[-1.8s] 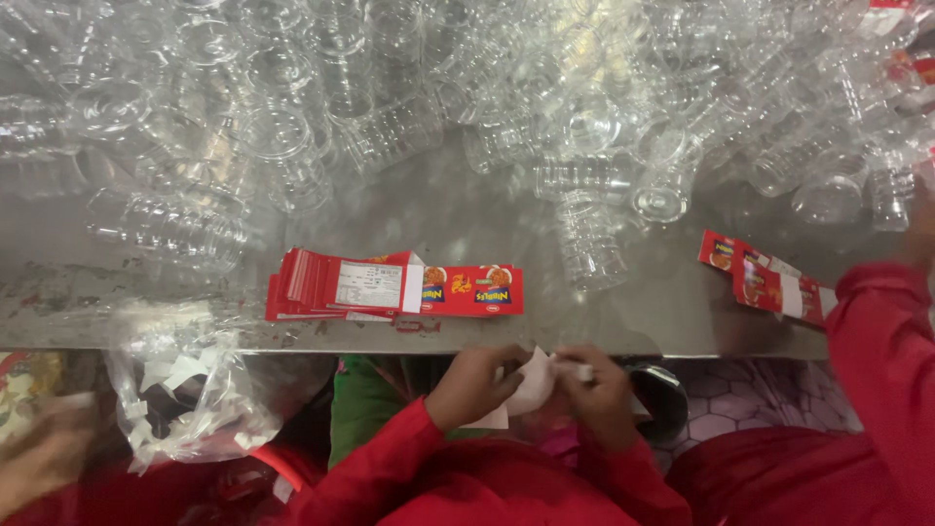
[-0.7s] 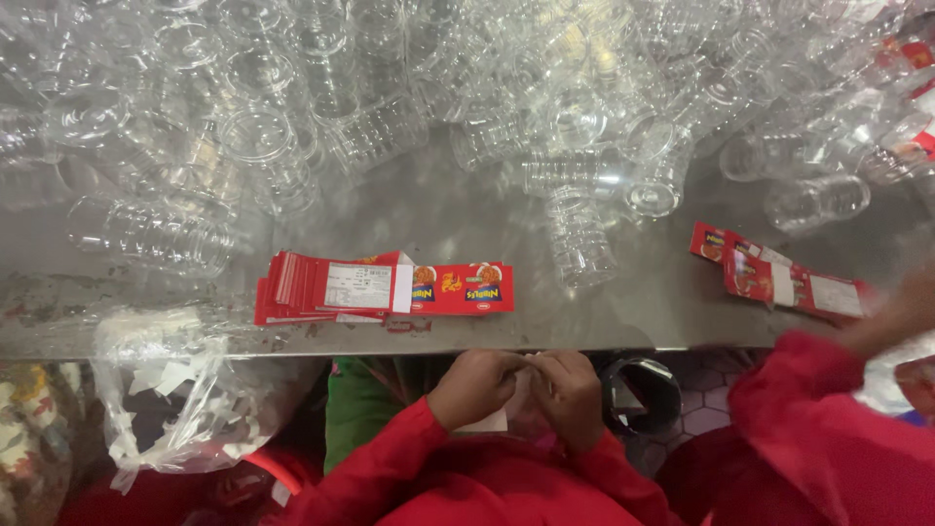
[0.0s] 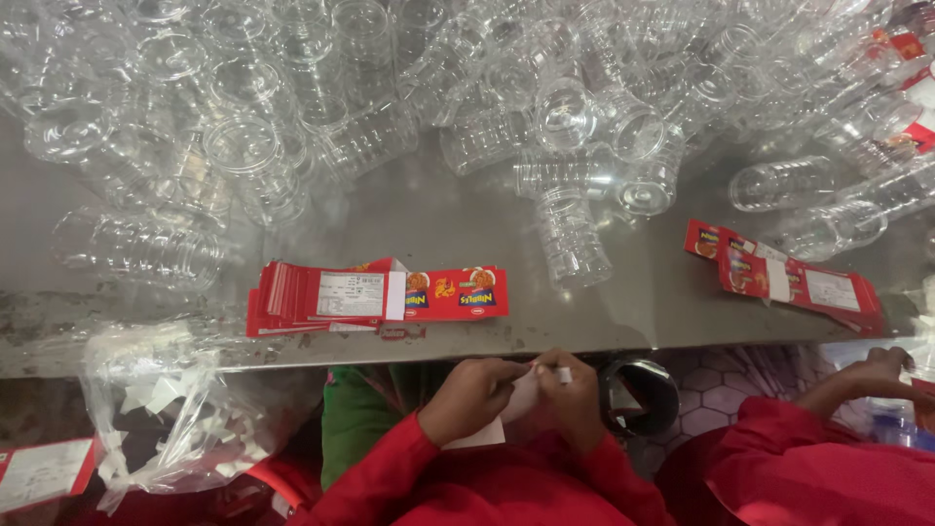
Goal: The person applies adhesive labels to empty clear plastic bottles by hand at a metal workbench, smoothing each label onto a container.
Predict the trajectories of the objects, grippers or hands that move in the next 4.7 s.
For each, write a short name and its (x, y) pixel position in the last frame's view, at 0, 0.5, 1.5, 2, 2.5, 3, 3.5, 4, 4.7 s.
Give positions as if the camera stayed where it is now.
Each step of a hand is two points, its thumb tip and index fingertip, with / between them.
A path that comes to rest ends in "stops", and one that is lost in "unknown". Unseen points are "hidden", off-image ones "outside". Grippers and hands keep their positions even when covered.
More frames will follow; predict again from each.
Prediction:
red Nibbles label: (514, 400) (538, 402) (709, 391) (572, 408) (502, 403) (486, 370) (490, 337) (500, 372) hidden
clear plastic jar: (573, 240) (573, 240) (551, 376) (472, 402) (487, 403) (493, 407) (488, 335) (497, 373) hidden
left hand: (505, 385)/(527, 369) (528, 396)/(548, 368) (601, 332)/(585, 267) (485, 395)/(458, 328) (465, 383)/(456, 383) (459, 336)/(471, 346) (458, 368)/(453, 331) (486, 390)/(476, 347) (358, 401)/(338, 371)
right hand: (539, 367)/(532, 364) (624, 387)/(624, 378) (713, 380)/(707, 370) (589, 383)/(586, 382) (527, 376)/(533, 372) (507, 407)/(506, 357) (528, 391)/(517, 371) (514, 374)/(524, 371) (529, 380)/(530, 351)

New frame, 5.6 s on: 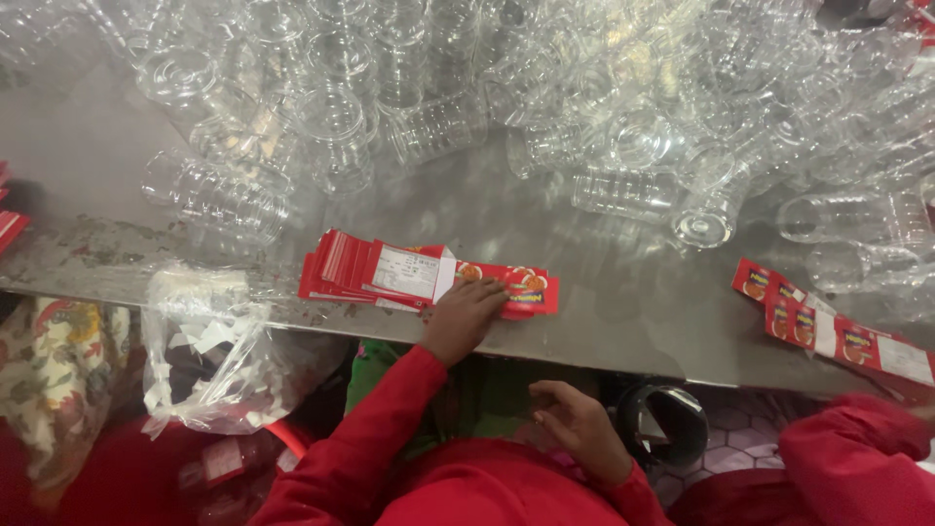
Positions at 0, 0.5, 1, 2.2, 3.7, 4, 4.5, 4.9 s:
red Nibbles label: (465, 281) (476, 273) (563, 397) (524, 390) (484, 358) (527, 412) (519, 404) (518, 401)
left hand: (503, 314)/(508, 291) (498, 287)/(495, 285) (570, 393)/(558, 390) (523, 370)/(533, 342) (442, 304)/(434, 297) (513, 389)/(520, 378) (523, 382)/(535, 363) (515, 377)/(530, 364)
right hand: (540, 416)/(535, 389) (549, 413)/(543, 386) (592, 379)/(584, 364) (633, 355)/(626, 353) (534, 417)/(527, 414) (559, 379)/(551, 386) (553, 364)/(550, 356) (541, 370)/(541, 360)

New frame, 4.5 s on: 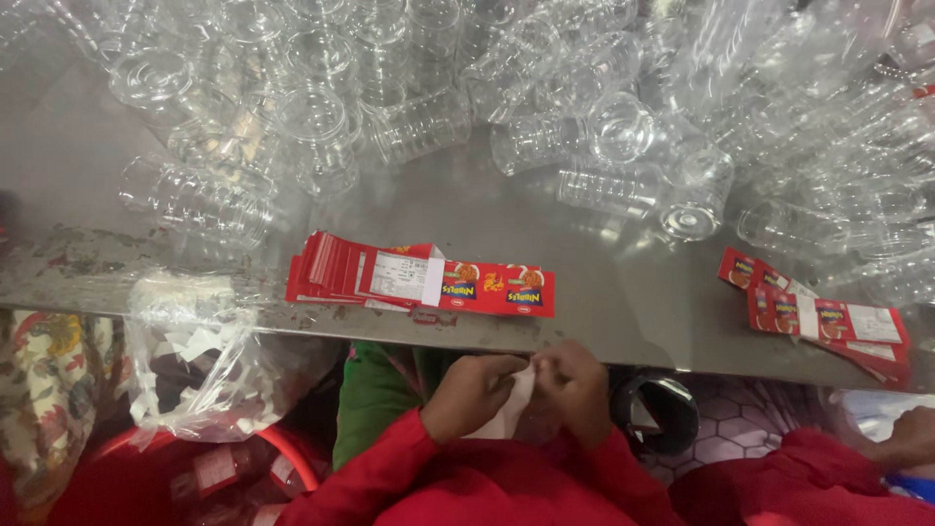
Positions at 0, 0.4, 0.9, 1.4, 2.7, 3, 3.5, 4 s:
red Nibbles label: (510, 403) (509, 400) (458, 337) (621, 446) (559, 424) (524, 408) (523, 387) (514, 328)
clear plastic jar: (606, 190) (606, 190) (606, 190) (606, 190) (480, 408) (485, 403) (507, 383) (510, 298)
left hand: (513, 380)/(525, 361) (506, 376)/(521, 362) (454, 328)/(454, 321) (598, 425)/(625, 406) (491, 389)/(491, 349) (469, 375)/(466, 377) (492, 345)/(484, 323) (452, 312)/(459, 302)
right hand: (543, 361)/(540, 353) (531, 367)/(531, 358) (657, 375)/(649, 358) (588, 417)/(578, 408) (563, 402)/(562, 402) (535, 392)/(544, 388) (538, 368)/(537, 358) (538, 370)/(525, 359)

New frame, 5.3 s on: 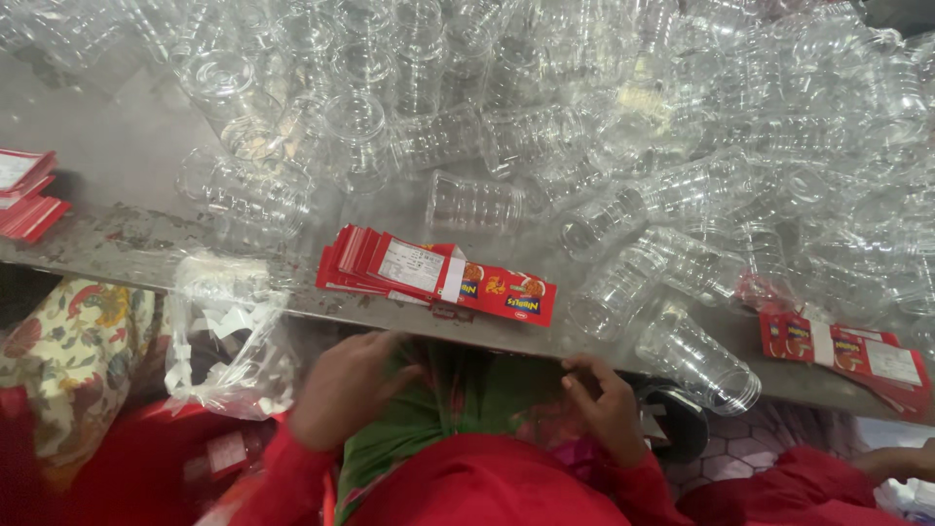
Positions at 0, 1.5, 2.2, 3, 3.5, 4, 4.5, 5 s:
red Nibbles label: (465, 281) (481, 280) (588, 397) (533, 397) (522, 394) (526, 383) (502, 369) (537, 402)
left hand: (414, 373)/(397, 348) (513, 292)/(498, 292) (569, 399)/(566, 394) (531, 382)/(543, 357) (524, 375)/(532, 351) (518, 374)/(519, 360) (432, 319)/(434, 298) (536, 386)/(541, 369)
right hand: (569, 381)/(571, 364) (556, 422)/(554, 399) (619, 396)/(610, 375) (601, 369)/(596, 358) (629, 357)/(617, 358) (623, 367)/(617, 360) (580, 395)/(569, 398) (568, 382)/(563, 358)

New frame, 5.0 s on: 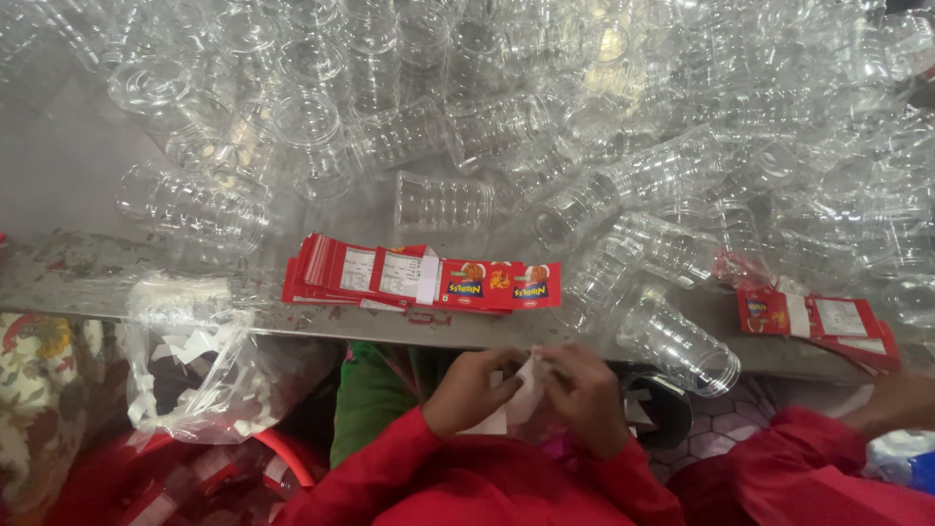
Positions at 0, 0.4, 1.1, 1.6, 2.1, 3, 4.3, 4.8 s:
red Nibbles label: (519, 397) (527, 391) (629, 465) (670, 353) (609, 391) (511, 395) (516, 354) (369, 422)
clear plastic jar: (446, 206) (446, 206) (446, 206) (439, 205) (487, 343) (505, 396) (521, 355) (354, 405)
left hand: (518, 381)/(521, 363) (511, 382)/(529, 358) (603, 434)/(628, 427) (481, 229)/(486, 220) (484, 301)/(475, 296) (488, 368)/(478, 370) (495, 358)/(500, 329) (382, 377)/(357, 382)
right hand: (549, 375)/(542, 351) (582, 358)/(568, 362) (579, 416)/(573, 409) (671, 362)/(667, 348) (624, 379)/(615, 373) (544, 371)/(544, 369) (542, 364)/(548, 355) (559, 327)/(563, 297)

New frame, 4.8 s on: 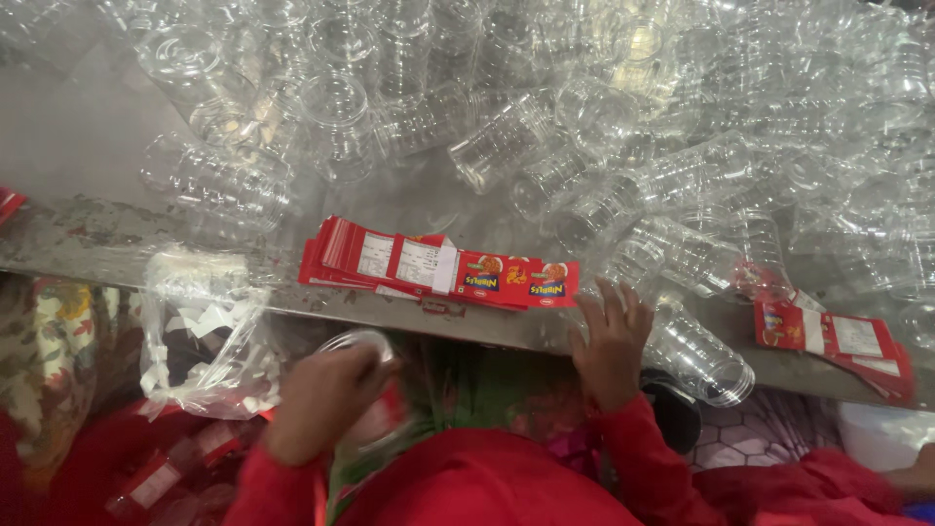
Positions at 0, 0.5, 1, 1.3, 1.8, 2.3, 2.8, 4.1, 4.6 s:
red Nibbles label: (380, 409) (249, 461) stops
clear plastic jar: (365, 392) (258, 472) stops
red Nibbles label: (488, 275) (561, 311) (542, 395) (534, 407) (524, 363) (537, 429) (537, 408) (658, 486) (661, 436)
left hand: (392, 365)/(367, 368) (427, 367)/(420, 343) (545, 384)/(538, 371) (535, 382)/(541, 369) (514, 328)/(502, 333) (550, 408)/(547, 398) (540, 385)/(550, 373) (645, 478)/(673, 467) (631, 340)/(641, 318)
right hand: (571, 326)/(578, 296) (644, 312)/(647, 305) (577, 378)/(579, 348) (561, 372)/(555, 364) (524, 416)/(518, 408) (561, 385)/(560, 386) (574, 369)/(567, 361) (604, 435)/(594, 421) (663, 426)/(653, 415)

